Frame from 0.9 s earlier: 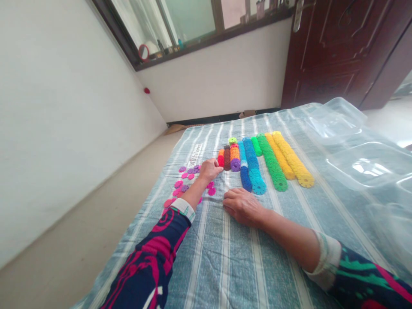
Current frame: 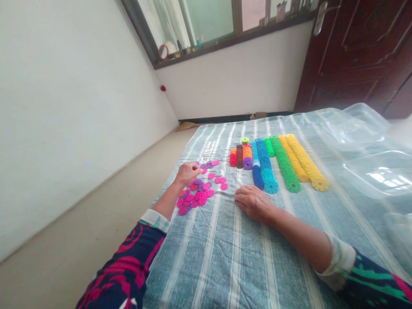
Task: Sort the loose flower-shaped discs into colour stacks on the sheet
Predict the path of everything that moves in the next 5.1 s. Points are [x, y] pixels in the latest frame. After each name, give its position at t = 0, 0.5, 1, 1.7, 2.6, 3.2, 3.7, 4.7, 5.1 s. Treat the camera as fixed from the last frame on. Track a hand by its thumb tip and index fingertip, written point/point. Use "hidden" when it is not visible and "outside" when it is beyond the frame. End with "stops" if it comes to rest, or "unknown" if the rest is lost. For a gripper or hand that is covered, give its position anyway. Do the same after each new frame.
pile of pink and purple flower discs: [198, 193] [184, 200] [189, 195] [196, 193] [197, 193] [192, 191] [189, 193] [188, 189] [193, 195]
left hand: [202, 170]/[198, 175] [191, 196]/[189, 188] [207, 202]/[201, 188] [207, 167]/[202, 166] [216, 175]/[217, 174] [193, 173]/[195, 173] [190, 169]/[193, 169] [195, 172]/[197, 171] [202, 180]/[206, 175]
right hand: [237, 202]/[239, 206] [237, 202]/[237, 206] [238, 202]/[237, 206] [238, 201]/[236, 206] [237, 201]/[236, 206] [238, 201]/[237, 205] [233, 200]/[232, 204] [192, 205]/[194, 195] [202, 196]/[206, 192]

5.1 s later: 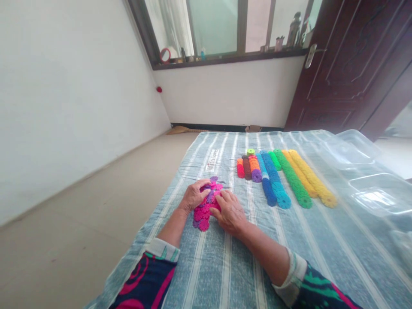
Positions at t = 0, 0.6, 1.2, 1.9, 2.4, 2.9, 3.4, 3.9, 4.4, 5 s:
pile of pink and purple flower discs: [206, 206] [209, 203] [209, 203] [214, 201] stops
left hand: [210, 190]/[213, 184] [207, 184]/[209, 181] [202, 182]/[204, 180] [201, 182]/[204, 179] [200, 184]/[203, 178] [200, 185]/[203, 178] [199, 185]/[202, 178] [198, 183]/[199, 180] [202, 187]/[201, 185] [202, 185]/[200, 182]

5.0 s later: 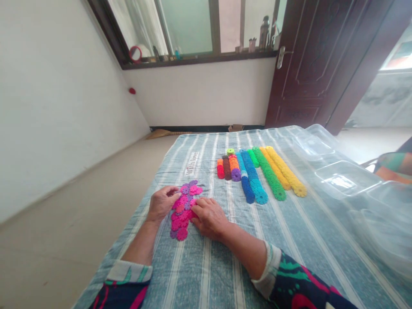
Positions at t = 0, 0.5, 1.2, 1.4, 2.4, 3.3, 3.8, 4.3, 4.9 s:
purple flower disc: hidden hidden hidden [198, 200] [210, 195] [209, 196] stops
left hand: [181, 193]/[179, 190] [182, 191]/[179, 189] [187, 193]/[186, 191] [191, 194]/[190, 192] [187, 193]/[187, 193] [190, 195]/[192, 193] [187, 196]/[190, 191] [187, 192]/[188, 189] [204, 198]/[205, 194]
right hand: [190, 221]/[193, 215] [191, 222]/[192, 215] [194, 218]/[194, 216] [199, 207]/[197, 204] [212, 194]/[211, 197] [210, 195]/[209, 198] [210, 195]/[208, 198] [210, 195]/[209, 199] [207, 197]/[205, 197]

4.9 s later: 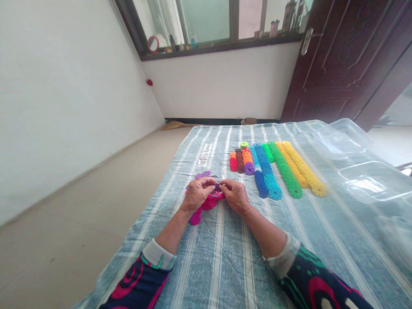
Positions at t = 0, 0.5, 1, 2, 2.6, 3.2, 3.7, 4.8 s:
purple flower disc: [218, 186] [218, 187] [217, 187] [219, 185] [224, 183] [240, 171] stops
left hand: [216, 187]/[217, 184] [217, 189]/[219, 186] [217, 188]/[218, 187] [215, 186]/[217, 186] [199, 181]/[202, 183] [197, 180]/[199, 184] [197, 180]/[199, 184] [198, 183]/[200, 183]
right hand: [219, 186]/[217, 187] [219, 187]/[217, 188] [219, 187]/[217, 189] [221, 184]/[219, 187] [227, 182]/[225, 184] [243, 169]/[241, 172] [243, 168]/[242, 170] [228, 200]/[228, 206]

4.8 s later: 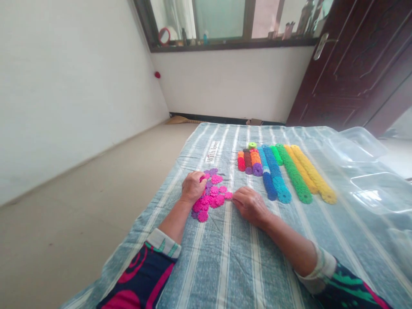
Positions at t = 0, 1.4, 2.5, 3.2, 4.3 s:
small bunch of pink flower discs: [203, 178] [205, 175] [230, 190] stops
left hand: [204, 179]/[206, 179] [206, 177]/[210, 173] [237, 196]/[241, 193] [236, 195]/[236, 187] [235, 192]/[235, 186]
right hand: [235, 199]/[235, 205] [233, 199]/[233, 204] [238, 191]/[236, 194] [238, 191]/[234, 192] [240, 187]/[239, 190]

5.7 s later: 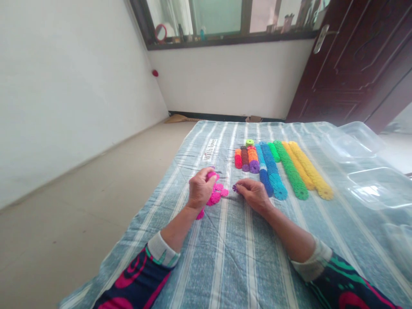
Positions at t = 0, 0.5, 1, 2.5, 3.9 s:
purple flower disc: [235, 188] [235, 188] [235, 188] [235, 188] [245, 168]
small bunch of pink flower discs: [211, 175] [193, 170] [190, 170] [194, 170] [190, 170]
left hand: [215, 177]/[216, 173] [196, 171]/[195, 167] [193, 171]/[193, 167] [199, 171]/[197, 168] [193, 170]/[194, 167]
right hand: [236, 186]/[235, 189] [236, 186]/[235, 189] [236, 187]/[235, 189] [236, 186]/[235, 189] [246, 166]/[244, 171]

